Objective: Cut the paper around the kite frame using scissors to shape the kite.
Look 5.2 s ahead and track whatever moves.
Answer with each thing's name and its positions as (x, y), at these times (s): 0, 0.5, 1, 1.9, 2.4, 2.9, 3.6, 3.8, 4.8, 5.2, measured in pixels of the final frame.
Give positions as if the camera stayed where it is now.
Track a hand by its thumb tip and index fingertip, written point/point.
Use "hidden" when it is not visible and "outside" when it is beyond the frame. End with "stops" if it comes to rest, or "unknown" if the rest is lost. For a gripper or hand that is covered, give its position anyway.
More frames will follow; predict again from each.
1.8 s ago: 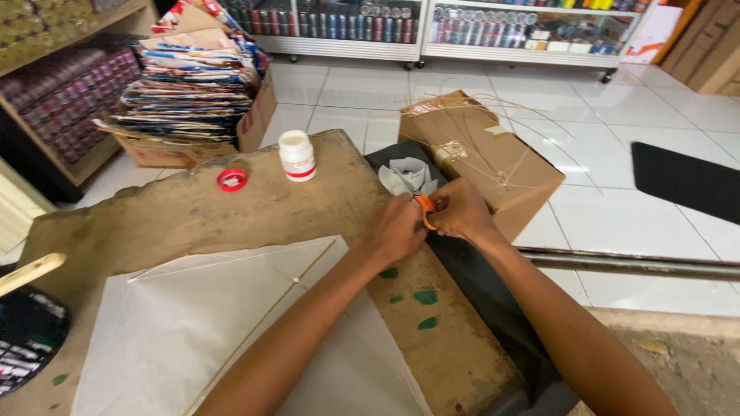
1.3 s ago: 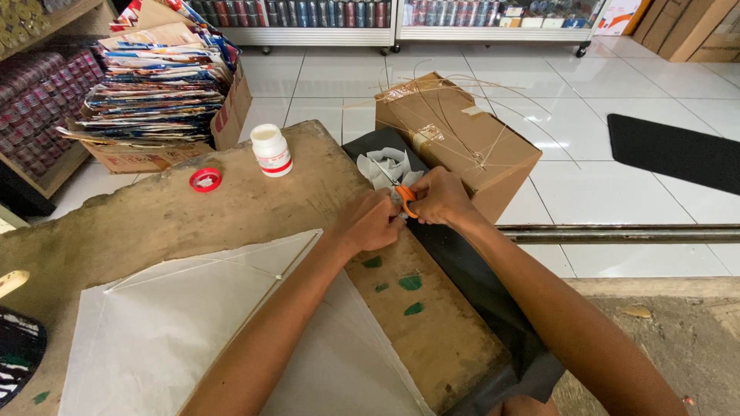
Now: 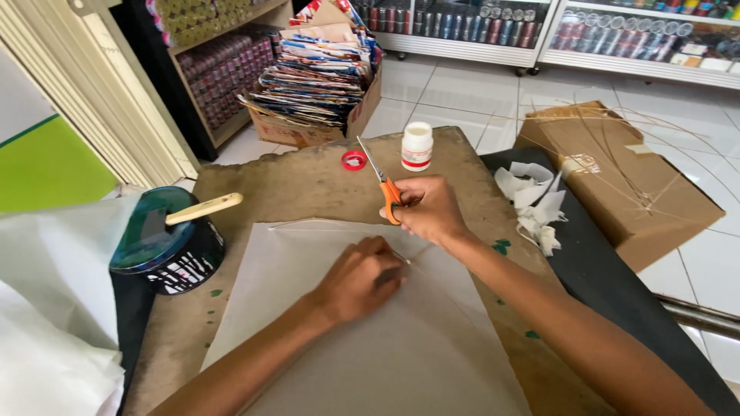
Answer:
orange-handled scissors: (385, 187) (369, 206) (376, 199) (390, 201) (394, 191) (403, 174) (431, 142) (421, 158) (385, 190) (398, 184)
white paper kite with bamboo frame: (364, 329) (358, 328) (353, 324) (361, 320) (358, 320) (352, 316) (363, 309) (366, 312) (382, 315) (381, 317)
left hand: (400, 282)/(403, 271) (404, 277)/(410, 277) (408, 281)/(411, 282) (413, 280)/(415, 281) (410, 278)/(407, 282) (405, 278)/(401, 286) (411, 287)/(410, 294) (414, 295)/(412, 304) (426, 324)/(443, 336) (376, 222)/(387, 209)
right hand: (388, 211)/(392, 182) (362, 231)/(374, 202) (373, 222)/(378, 196) (383, 221)/(389, 194) (381, 214)/(389, 187) (376, 193)/(392, 172) (407, 170)/(418, 142) (404, 188)/(411, 161) (374, 213)/(380, 211) (381, 205)/(388, 187)

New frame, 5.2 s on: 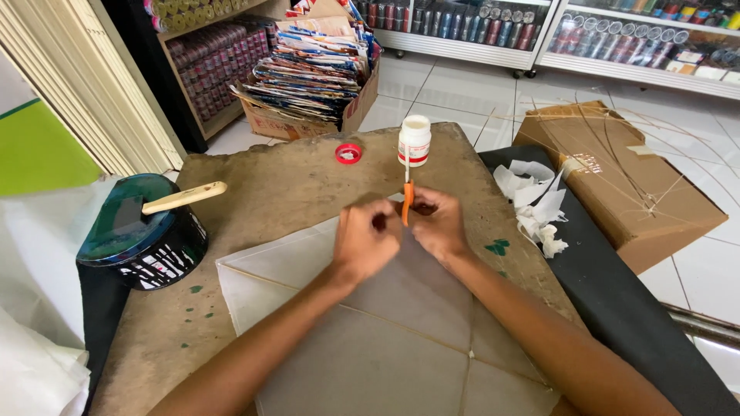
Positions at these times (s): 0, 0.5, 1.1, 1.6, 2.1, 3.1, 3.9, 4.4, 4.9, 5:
orange-handled scissors: (408, 186) (453, 165) (438, 175) (428, 180) (426, 182) (427, 178) (426, 178) (434, 171) (449, 169) (448, 169)
left hand: (386, 225)/(398, 212) (385, 206)/(377, 205) (385, 206)/(380, 205) (387, 202)/(381, 205) (383, 204)/(386, 201) (380, 197)/(382, 198) (382, 203)/(383, 190) (384, 204)/(384, 195) stops
right hand: (390, 208)/(398, 189) (427, 177)/(442, 171) (423, 193)/(437, 178) (428, 202)/(436, 179) (427, 205)/(429, 181) (423, 203)/(428, 177) (424, 205)/(428, 178) (424, 194)/(426, 176) (428, 184)/(439, 178) (427, 185)/(438, 179)

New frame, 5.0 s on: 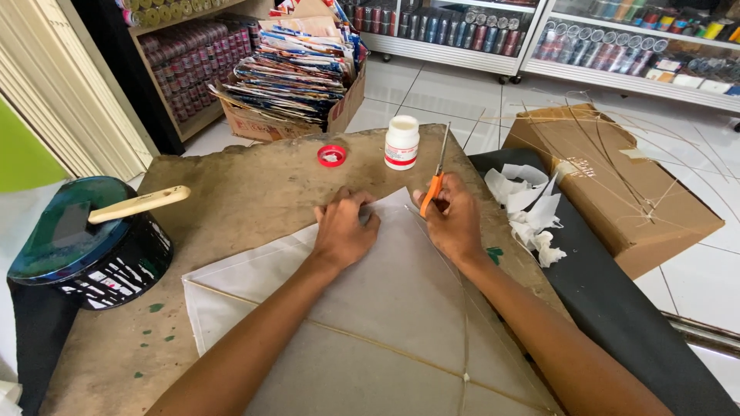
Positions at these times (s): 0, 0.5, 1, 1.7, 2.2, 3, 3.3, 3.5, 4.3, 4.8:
orange-handled scissors: (437, 178) (438, 179) (443, 177) (448, 174) (447, 176) (441, 178) (429, 178) (415, 178) (423, 181) (420, 186)
white paper kite with bamboo frame: (375, 341) (373, 340) (373, 339) (374, 338) (376, 338) (377, 340) (377, 339) (379, 338) (379, 332) (367, 323)
left hand: (373, 216)/(375, 204) (372, 218)/(375, 206) (372, 218)/(375, 206) (372, 217)/(375, 206) (372, 218)/(374, 206) (373, 213)/(377, 210) (375, 211)/(378, 210) (376, 214)/(378, 213) (361, 215)/(363, 216) (366, 213)/(366, 214)
right hand: (416, 194)/(427, 188) (423, 199)/(435, 187) (435, 200)/(442, 188) (422, 194)/(440, 195) (433, 202)/(438, 186) (419, 200)/(434, 186) (411, 204)/(425, 183) (417, 204)/(418, 176) (420, 208)/(424, 185) (416, 212)/(421, 191)

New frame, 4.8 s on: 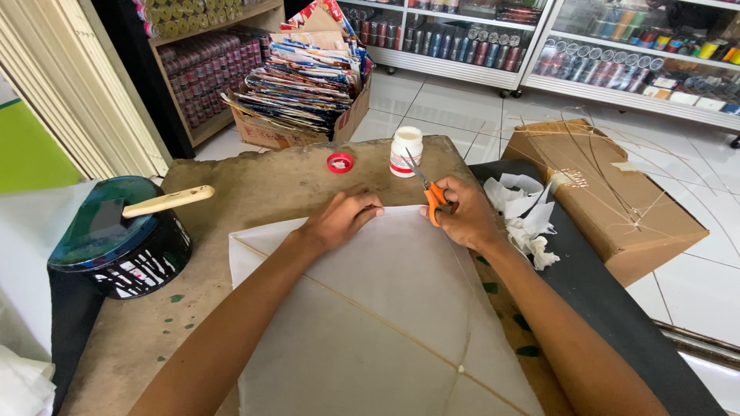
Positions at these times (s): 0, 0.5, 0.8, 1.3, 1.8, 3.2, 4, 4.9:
orange-handled scissors: (428, 188) (427, 175) (415, 181) (437, 183) (439, 184) (443, 185) (434, 188) (431, 181)
white paper kite with bamboo frame: (376, 318) (372, 312) (378, 307) (377, 308) (381, 310) (379, 304) (383, 302) (369, 306)
left hand: (377, 212)/(377, 214) (378, 209)/(379, 212) (379, 206)/(370, 204) (363, 212)/(358, 209) (345, 220)/(345, 215) (258, 226)/(262, 225) (334, 222)/(327, 216) (414, 196)/(400, 197)
right hand: (424, 213)/(429, 194) (419, 201)/(427, 183) (415, 207)/(420, 189) (439, 209)/(441, 188) (437, 212)/(441, 188) (441, 211)/(447, 187) (440, 213)/(438, 187) (435, 205)/(436, 178)

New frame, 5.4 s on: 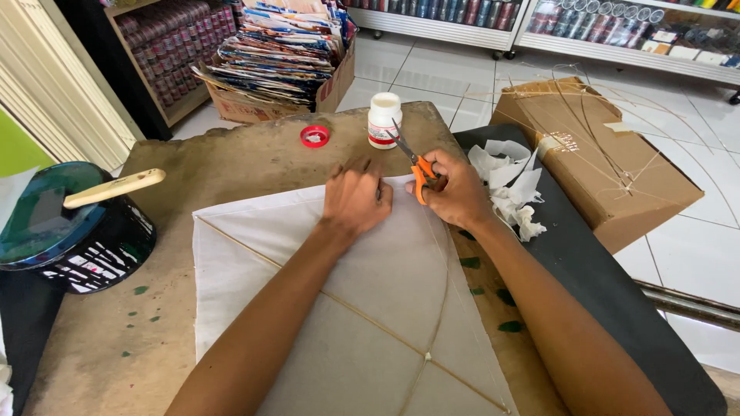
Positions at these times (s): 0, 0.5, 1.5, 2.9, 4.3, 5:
orange-handled scissors: (416, 164) (421, 162) (429, 150) (453, 179) stops
left hand: (386, 184)/(377, 181) (383, 186)/(379, 181) (389, 184)/(392, 183) (382, 189)/(408, 181) stops
right hand: (418, 192)/(420, 166) (412, 188)/(419, 169) (415, 176)/(428, 155) (475, 199)/(453, 176) (471, 194)/(450, 175) (471, 193)/(450, 175)

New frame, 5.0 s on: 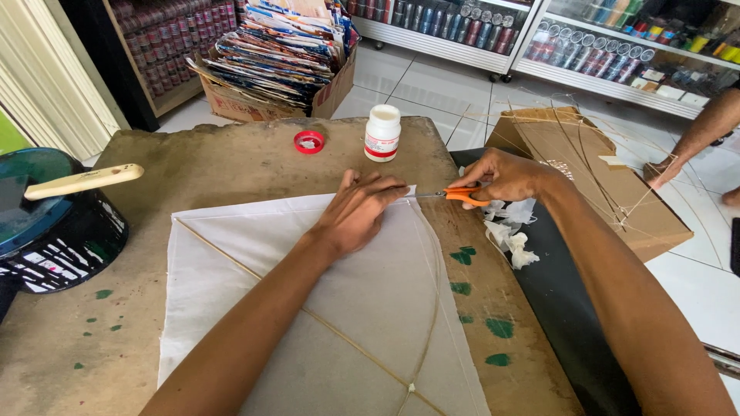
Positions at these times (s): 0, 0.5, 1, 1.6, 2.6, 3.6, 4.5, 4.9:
white paper kite with bamboo frame: (318, 319) (320, 318) (319, 317) (320, 318) (319, 316) (319, 317) (309, 328) (307, 337)
left hand: (380, 202)/(409, 197) (382, 202)/(409, 195) (385, 203)/(410, 201) (382, 205)/(410, 199) (382, 204)/(408, 198) (378, 206)/(409, 193) (399, 198)/(408, 197) (405, 200)/(411, 191)

